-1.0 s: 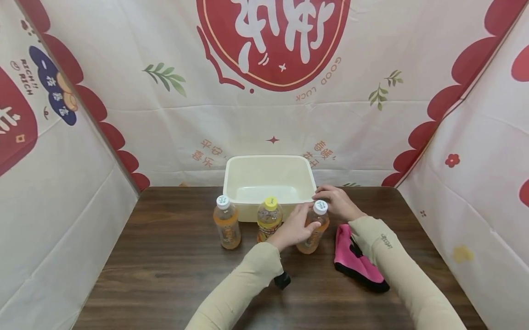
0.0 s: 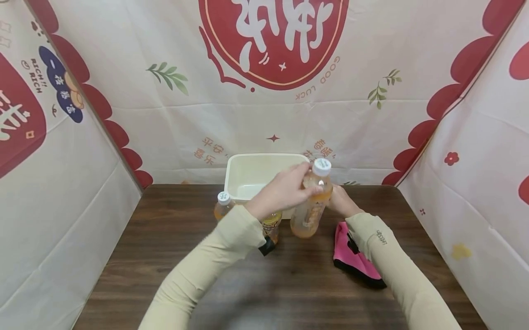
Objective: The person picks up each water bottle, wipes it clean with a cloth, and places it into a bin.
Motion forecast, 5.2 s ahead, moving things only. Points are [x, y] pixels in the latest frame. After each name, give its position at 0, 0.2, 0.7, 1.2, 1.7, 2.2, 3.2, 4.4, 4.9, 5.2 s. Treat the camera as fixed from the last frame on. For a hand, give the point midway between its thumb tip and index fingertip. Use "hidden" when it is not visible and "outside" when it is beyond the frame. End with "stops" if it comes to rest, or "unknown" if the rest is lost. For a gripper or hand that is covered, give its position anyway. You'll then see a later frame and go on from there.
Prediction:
white-capped bottle of orange drink: [312, 202] [313, 185] [301, 150] [295, 163] [292, 178] stops
left hand: [329, 179] [327, 157] [310, 126] [305, 143] [302, 164] [303, 168] [292, 139] [279, 206] stops

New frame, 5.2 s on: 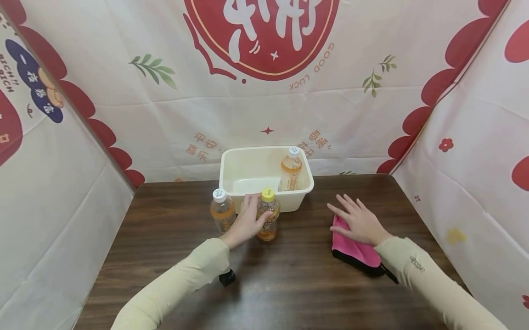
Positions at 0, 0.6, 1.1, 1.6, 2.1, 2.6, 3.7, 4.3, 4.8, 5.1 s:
pink cloth with black trim: [355, 247] [354, 240] [352, 239] [352, 237] [355, 235] [335, 214] [283, 230] [291, 217] [285, 209] [284, 227]
right hand: [338, 217] [349, 237] [348, 239] [350, 236] [354, 233] [336, 214] [289, 233] [298, 221] [293, 215] [291, 233]

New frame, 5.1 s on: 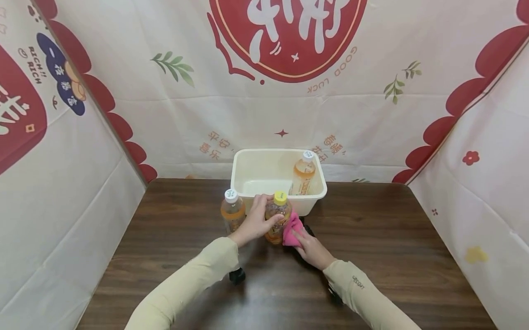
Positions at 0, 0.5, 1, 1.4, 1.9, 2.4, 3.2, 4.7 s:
pink cloth with black trim: [295, 232] [299, 227] [296, 212] [292, 236] [301, 215] [297, 215] [299, 236] [298, 235]
right hand: [301, 238] [306, 232] [303, 219] [298, 243] [306, 222] [301, 220] [306, 242] [303, 238]

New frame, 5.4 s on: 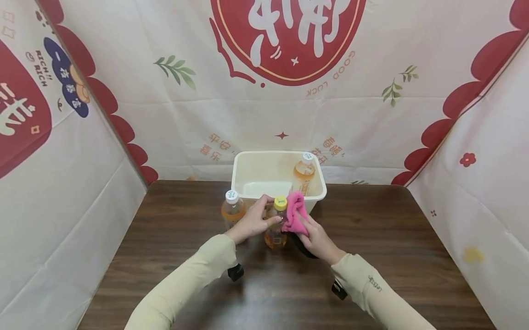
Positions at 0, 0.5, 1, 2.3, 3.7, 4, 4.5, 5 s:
pink cloth with black trim: [297, 215] [293, 243] [299, 211] [302, 212] [308, 232] [315, 213] [297, 212] [295, 236]
right hand: [302, 224] [299, 252] [304, 218] [306, 221] [312, 240] [320, 222] [302, 219] [299, 242]

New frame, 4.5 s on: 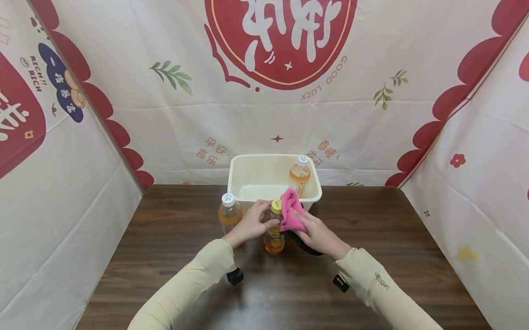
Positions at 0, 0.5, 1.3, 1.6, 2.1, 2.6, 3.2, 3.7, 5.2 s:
pink cloth with black trim: [293, 214] [291, 238] [293, 211] [294, 218] [292, 240] [293, 211] [291, 233] [293, 231] [300, 235]
right hand: [298, 220] [295, 244] [299, 219] [295, 228] [296, 247] [297, 222] [293, 240] [297, 238] [303, 243]

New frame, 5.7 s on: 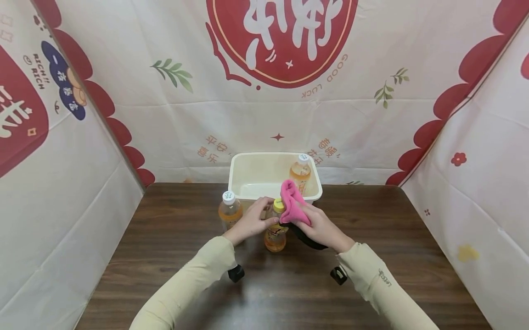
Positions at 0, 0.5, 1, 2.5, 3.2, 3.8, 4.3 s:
pink cloth with black trim: [293, 206] [296, 215] [291, 238] [291, 238] [294, 209] [291, 238] [297, 218]
right hand: [300, 217] [298, 224] [294, 244] [293, 246] [298, 219] [294, 246] [299, 226]

